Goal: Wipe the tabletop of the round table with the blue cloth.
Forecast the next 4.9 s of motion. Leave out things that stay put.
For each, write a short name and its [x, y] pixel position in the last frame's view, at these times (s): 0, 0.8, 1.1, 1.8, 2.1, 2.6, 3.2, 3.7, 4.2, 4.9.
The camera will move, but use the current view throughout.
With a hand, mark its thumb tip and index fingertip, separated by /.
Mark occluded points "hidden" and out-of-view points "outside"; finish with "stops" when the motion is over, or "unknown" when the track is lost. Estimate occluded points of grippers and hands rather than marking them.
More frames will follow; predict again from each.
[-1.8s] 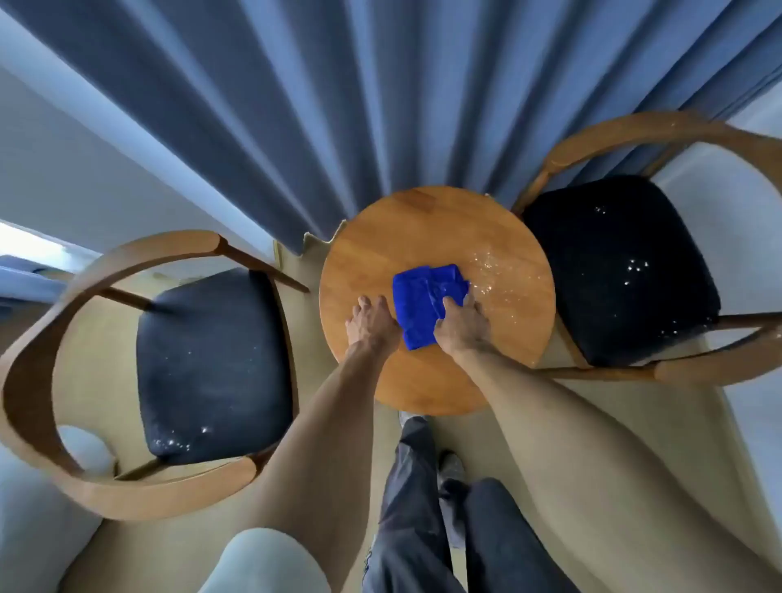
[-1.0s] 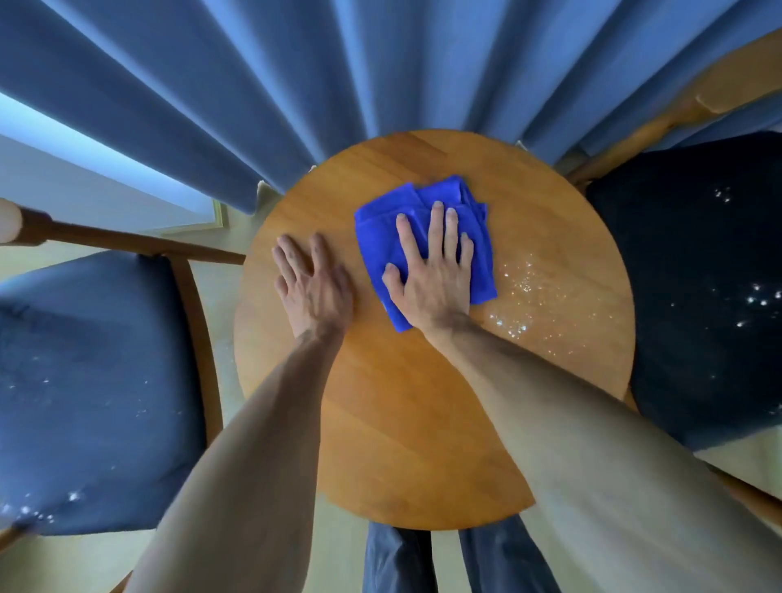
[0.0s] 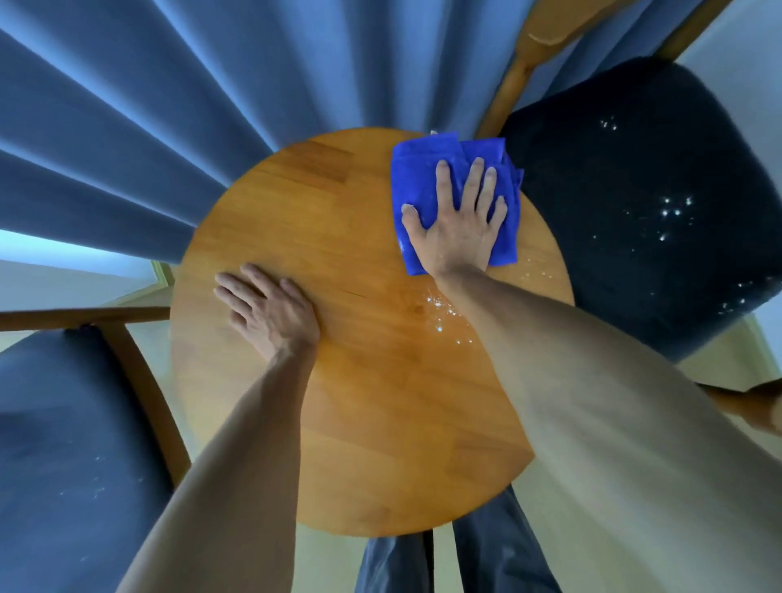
blue cloth: [455, 202] [533, 255] [511, 313] [509, 263] [523, 234] [579, 296] [574, 380] [538, 415] [512, 298] [398, 130]
left hand: [281, 283]/[242, 272] [389, 341]/[361, 312] [385, 347]/[364, 317] [383, 341]/[359, 313] [382, 341]/[355, 313] [382, 342]/[354, 314] [381, 343]/[355, 314] [331, 339]/[305, 311] [313, 270]/[294, 242] [327, 267]/[305, 237]
right hand: [414, 205]/[452, 168] [479, 256]/[532, 225] [469, 333]/[501, 286] [472, 276]/[500, 235] [479, 239]/[518, 208] [549, 291]/[593, 270] [548, 364]/[598, 359] [495, 405]/[539, 383] [471, 299]/[511, 267] [355, 116]/[385, 111]

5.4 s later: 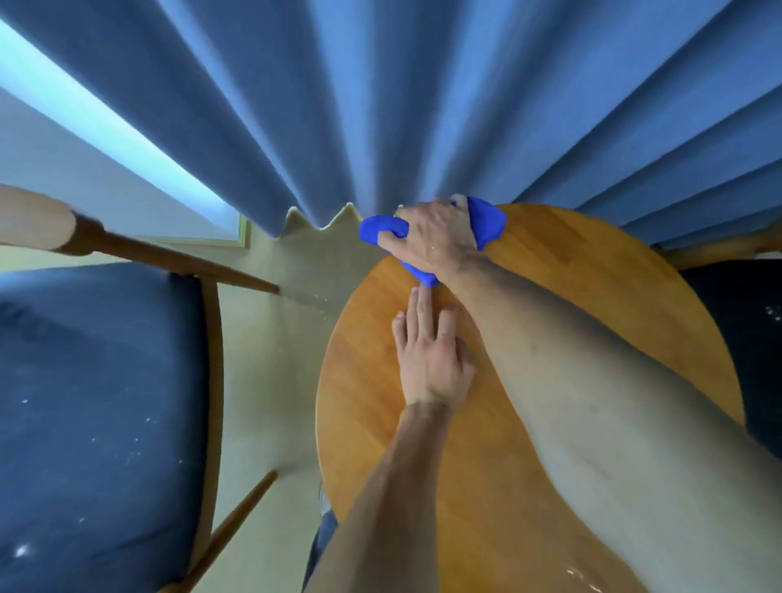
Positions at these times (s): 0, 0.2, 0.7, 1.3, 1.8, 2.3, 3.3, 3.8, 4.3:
blue cloth: [434, 235] [411, 259] [338, 362] [353, 496] outside [652, 560] [678, 361] [695, 326] [741, 444]
left hand: [451, 340]/[444, 315] [335, 364]/[316, 339] [203, 423]/[196, 400] [223, 491]/[220, 463] [364, 539]/[338, 500] [454, 479]/[429, 440] [573, 310]/[563, 275] [582, 312]/[564, 277] [573, 322]/[565, 291]
right hand: [392, 228]/[415, 239] [359, 250]/[385, 259] [291, 399]/[312, 391] [317, 562]/[325, 550] outside [620, 550]/[657, 528] [649, 348]/[686, 334] [692, 305]/[715, 296] [743, 425]/[774, 428]

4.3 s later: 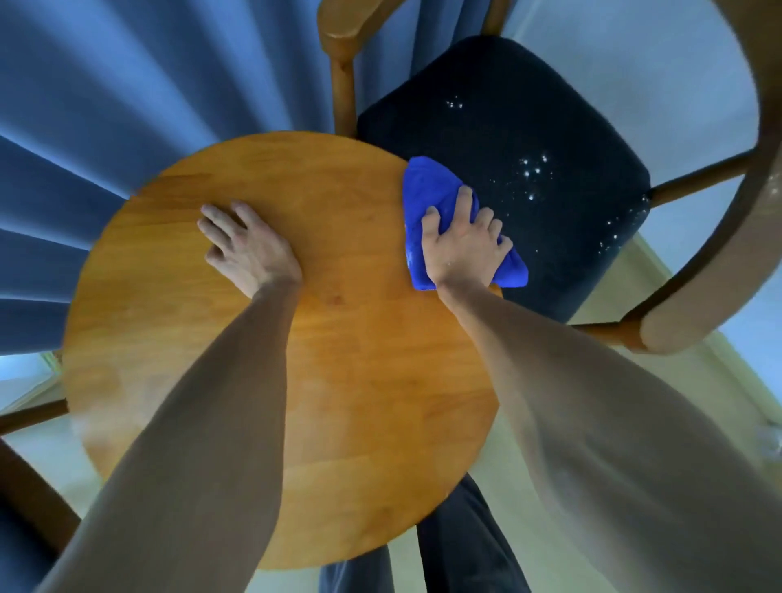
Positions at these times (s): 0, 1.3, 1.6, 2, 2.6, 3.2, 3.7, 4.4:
blue cloth: [455, 227] [365, 552] [360, 540] [244, 548] [133, 474] [173, 290] [226, 281] [104, 284]
left hand: [251, 236]/[234, 214] [348, 583]/[367, 564] [337, 548]/[350, 551] [235, 543]/[199, 579] [141, 445]/[73, 463] [224, 281]/[189, 245] [61, 371]/[17, 351] [81, 380]/[65, 372]
right hand: [435, 213]/[470, 196] [411, 521]/[414, 566] [463, 486]/[458, 482] [395, 476]/[404, 434] [318, 404]/[311, 371] [354, 313]/[368, 271] [202, 278]/[225, 236] [48, 288]/[81, 273]

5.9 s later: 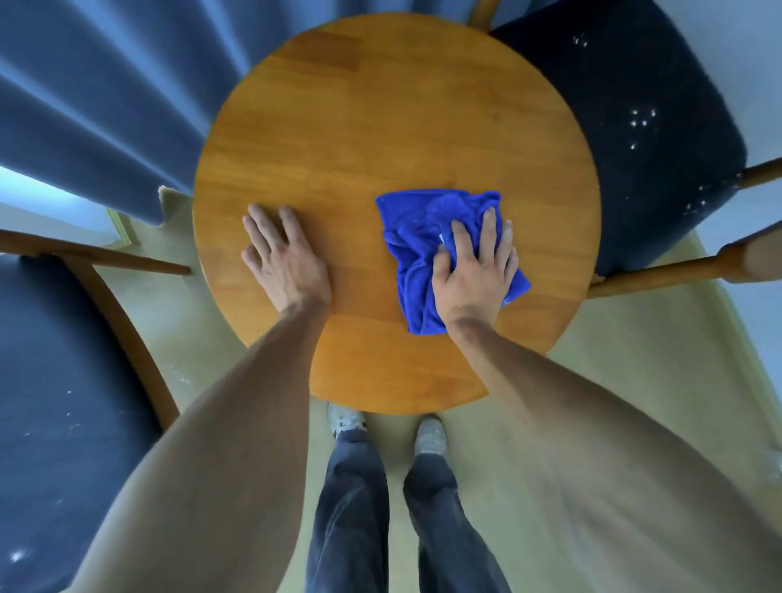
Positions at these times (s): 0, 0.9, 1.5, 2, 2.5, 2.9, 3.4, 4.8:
blue cloth: [450, 254] [411, 333] [247, 285] [214, 178] [225, 263] [276, 343] [412, 393] [574, 222]
left hand: [286, 250]/[276, 210] [269, 334]/[241, 314] [172, 339]/[181, 339] [149, 310]/[161, 313] [215, 364]/[219, 364] [235, 420]/[224, 416] [296, 418]/[264, 405] [437, 267]/[398, 259]
right hand: [449, 247]/[460, 231] [393, 336]/[413, 301] [215, 302]/[225, 260] [173, 186]/[190, 165] [190, 286]/[202, 269] [268, 379]/[250, 351] [422, 427]/[396, 396] [609, 198]/[606, 223]

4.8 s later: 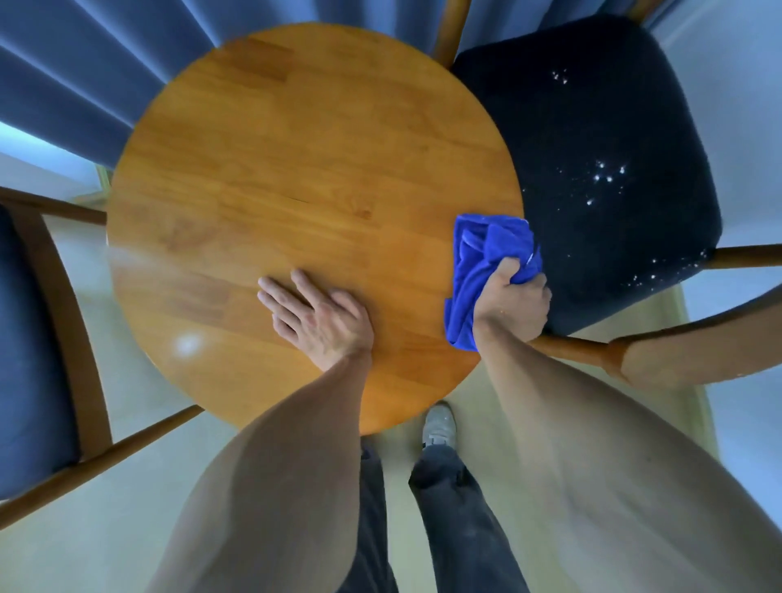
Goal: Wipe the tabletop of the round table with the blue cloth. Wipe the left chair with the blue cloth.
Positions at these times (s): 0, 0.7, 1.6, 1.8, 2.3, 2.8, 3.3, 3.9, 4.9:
blue cloth: [489, 275] [485, 184] [365, 130] [351, 159] [336, 172] [134, 329] [141, 341] outside outside
left hand: [331, 295]/[296, 278] [332, 292]/[296, 276] [335, 294]/[299, 280] [330, 296]/[303, 278] [209, 289]/[183, 270] [70, 382]/[94, 385] [84, 356]/[127, 377] outside outside
right hand: [521, 260]/[525, 282] [421, 178]/[459, 146] [311, 136]/[335, 102] [304, 156]/[326, 123] [294, 180]/[335, 146] [144, 309]/[142, 299] [148, 326]/[207, 315] outside outside

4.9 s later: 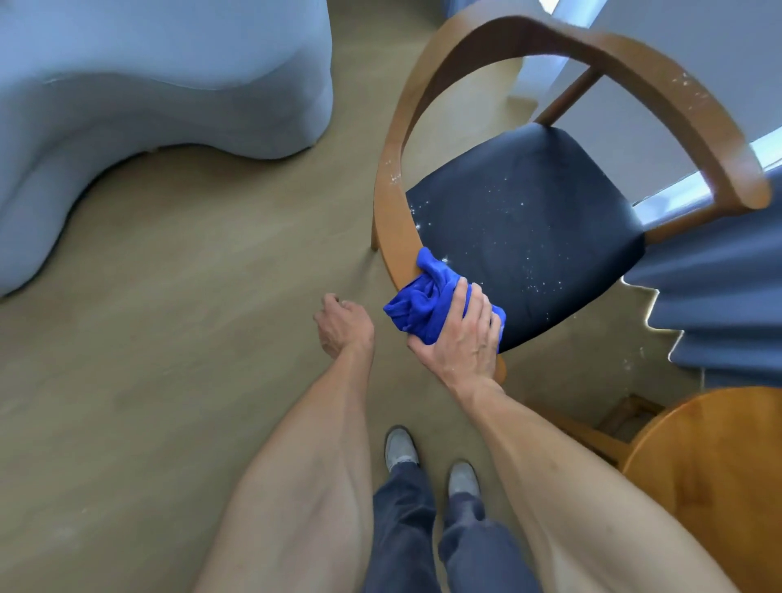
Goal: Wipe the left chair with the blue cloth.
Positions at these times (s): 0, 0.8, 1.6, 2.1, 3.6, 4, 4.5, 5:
blue cloth: [440, 306] [407, 117] [465, 26] [537, 14] [699, 108] [751, 192] [739, 203] [764, 179]
left hand: [337, 305]/[333, 300] [301, 125]/[305, 138] outside/[367, 5] outside [642, 47]/[634, 55] [738, 99]/[721, 108] [746, 98]/[729, 106] [722, 70]/[728, 74]
right hand: [409, 330]/[466, 285] [379, 112]/[437, 119] [450, 4]/[493, 45] outside/[591, 18] [729, 95]/[762, 134] outside outside/[760, 223] [768, 131]/[749, 140]

